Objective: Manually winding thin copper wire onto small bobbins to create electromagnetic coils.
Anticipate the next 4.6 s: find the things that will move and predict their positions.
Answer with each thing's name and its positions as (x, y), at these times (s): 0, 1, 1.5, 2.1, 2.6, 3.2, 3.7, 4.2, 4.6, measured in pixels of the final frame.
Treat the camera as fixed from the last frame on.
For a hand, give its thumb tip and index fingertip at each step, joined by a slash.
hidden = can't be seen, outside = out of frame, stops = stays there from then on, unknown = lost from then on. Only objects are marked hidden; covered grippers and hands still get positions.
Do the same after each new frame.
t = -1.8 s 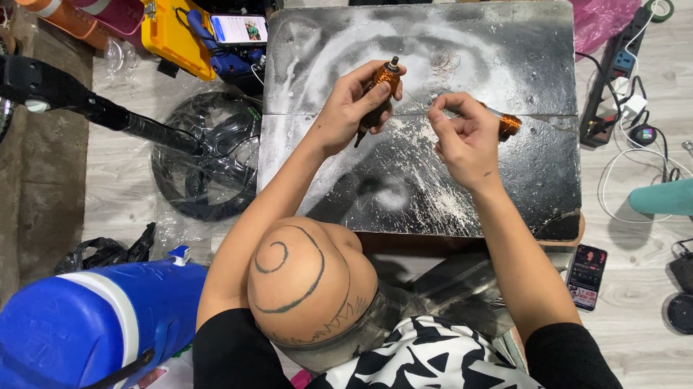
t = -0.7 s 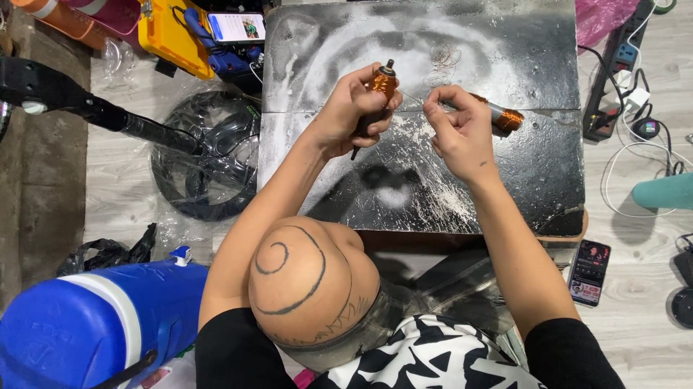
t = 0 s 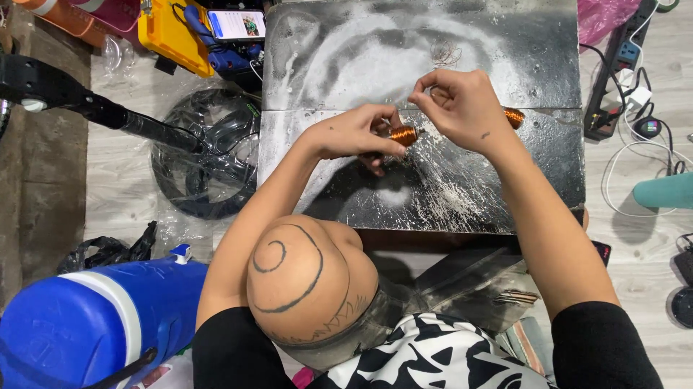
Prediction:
left hand: (401, 151)/(398, 139) (395, 124)/(389, 126) (390, 164)/(387, 157) (398, 89)/(399, 106) (398, 90)/(405, 71) (396, 90)/(398, 77) (406, 102)/(409, 91) (389, 86)/(390, 72) (397, 100)/(399, 90)
right hand: (419, 97)/(417, 98) (412, 134)/(409, 132) (409, 125)/(408, 127) (413, 111)/(409, 108) (422, 107)/(423, 101) (437, 115)/(434, 109) (406, 109)/(415, 99) (413, 125)/(424, 116) (401, 115)/(410, 88)

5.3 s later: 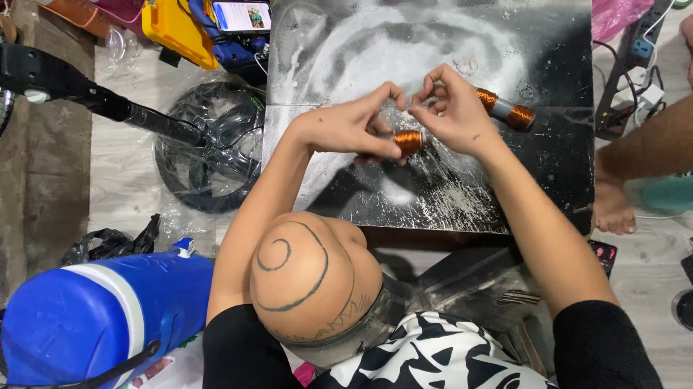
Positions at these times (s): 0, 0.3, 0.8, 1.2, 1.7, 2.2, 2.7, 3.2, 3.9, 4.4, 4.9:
left hand: (395, 151)/(404, 113) (389, 111)/(375, 82) (386, 143)/(379, 107) (384, 114)/(384, 102) (384, 97)/(382, 101) (389, 140)/(385, 127) (385, 103)/(384, 108) (386, 85)/(384, 86) (396, 81)/(394, 78) (393, 75)/(392, 73) (394, 79)/(396, 73)
right hand: (419, 112)/(426, 94) (408, 129)/(414, 117) (409, 112)/(415, 105) (398, 118)/(404, 104) (393, 116)/(398, 105) (408, 98)/(401, 99) (403, 109)/(402, 107) (407, 106)/(408, 91) (402, 100)/(403, 95) (399, 102)/(394, 95) (403, 95)/(402, 92)

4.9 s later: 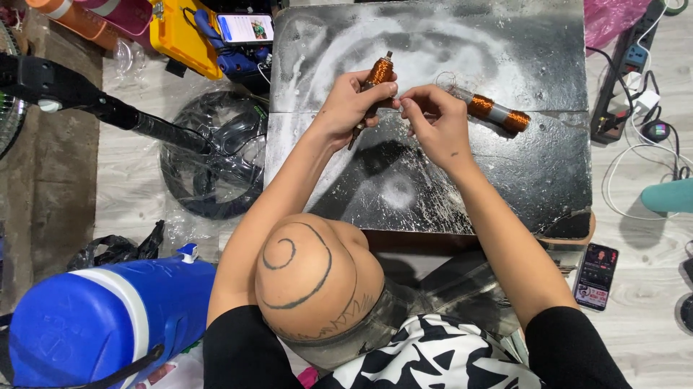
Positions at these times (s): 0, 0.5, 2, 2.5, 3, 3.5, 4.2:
left hand: (394, 88)/(396, 82) (397, 95)/(403, 86) (403, 96)/(400, 94) (389, 84)/(391, 75) (382, 85)/(382, 76) (390, 108)/(387, 105) (390, 141)/(388, 122)
right hand: (403, 103)/(402, 100) (411, 108)/(410, 106) (415, 106)/(412, 106) (406, 109)/(395, 115) (421, 126)/(420, 124) (398, 110)/(398, 112) (410, 106)/(404, 108)

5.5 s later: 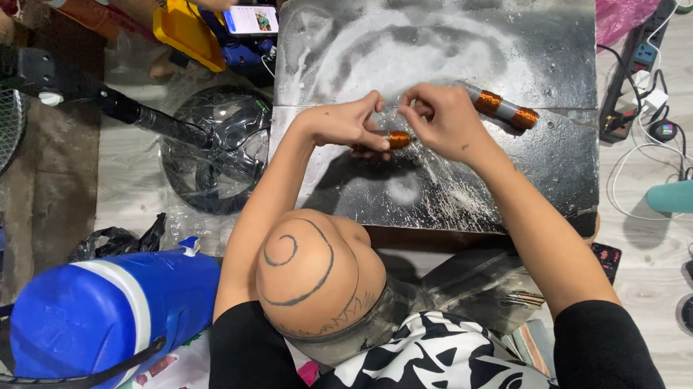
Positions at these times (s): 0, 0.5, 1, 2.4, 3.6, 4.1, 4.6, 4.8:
left hand: (388, 147)/(383, 115) (376, 130)/(372, 107) (389, 142)/(391, 123) (379, 122)/(378, 107) (370, 87)/(372, 93) (370, 87)/(368, 101) (360, 76)/(368, 88) (354, 74)/(364, 87)
right hand: (406, 107)/(403, 111) (396, 129)/(392, 125) (405, 102)/(404, 99) (401, 117)/(390, 114) (406, 100)/(396, 93) (399, 104)/(400, 96) (402, 100)/(387, 91) (403, 111)/(386, 94)

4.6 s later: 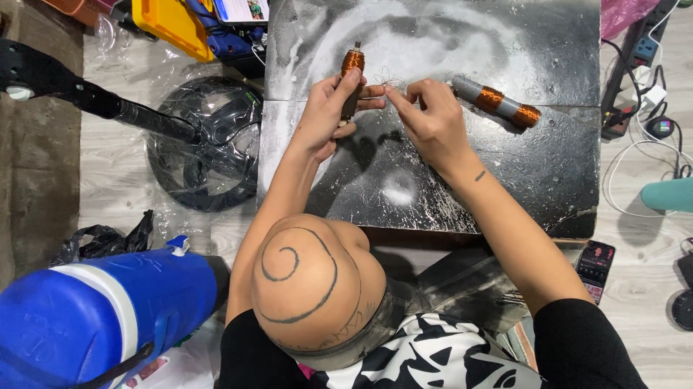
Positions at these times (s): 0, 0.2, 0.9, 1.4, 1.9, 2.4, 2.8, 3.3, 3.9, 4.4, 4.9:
left hand: (356, 72)/(365, 85) (351, 70)/(361, 83) (365, 77)/(375, 91) (367, 79)/(373, 91) (346, 70)/(353, 83) (333, 65)/(340, 79) (337, 68)/(344, 85) (341, 69)/(346, 86) stops
right hand: (400, 97)/(384, 89) (401, 108)/(383, 91) (404, 112)/(394, 86) (424, 89)/(421, 80) (480, 53)/(484, 52) (601, 13)/(607, 18) outside outside outside/(682, 7) outside outside

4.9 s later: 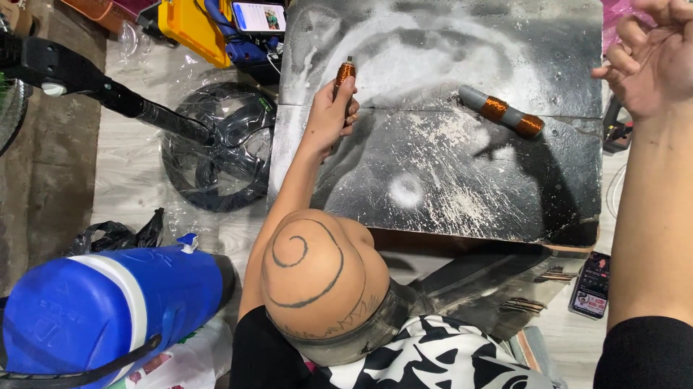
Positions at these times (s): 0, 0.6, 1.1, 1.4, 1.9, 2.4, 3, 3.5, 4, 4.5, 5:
left hand: (352, 79)/(355, 93) (351, 81)/(353, 94) (331, 73)/(337, 86) (324, 69)/(328, 83) (396, 88)/(390, 92) (407, 99)/(386, 117) (394, 108)/(394, 113) (392, 114)/(386, 117) (397, 114)/(392, 114) (385, 105)/(381, 107) (294, 162)/(286, 156)
right hand: (683, 3)/outside outside/(672, 39) outside (691, 56)/(687, 83) (515, 112)/(519, 84) (410, 115)/(410, 113) (403, 119)/(407, 120) (470, 341)/(396, 327) (437, 164)/(429, 157) (399, 122)/(401, 125) (588, 205)/(615, 176)

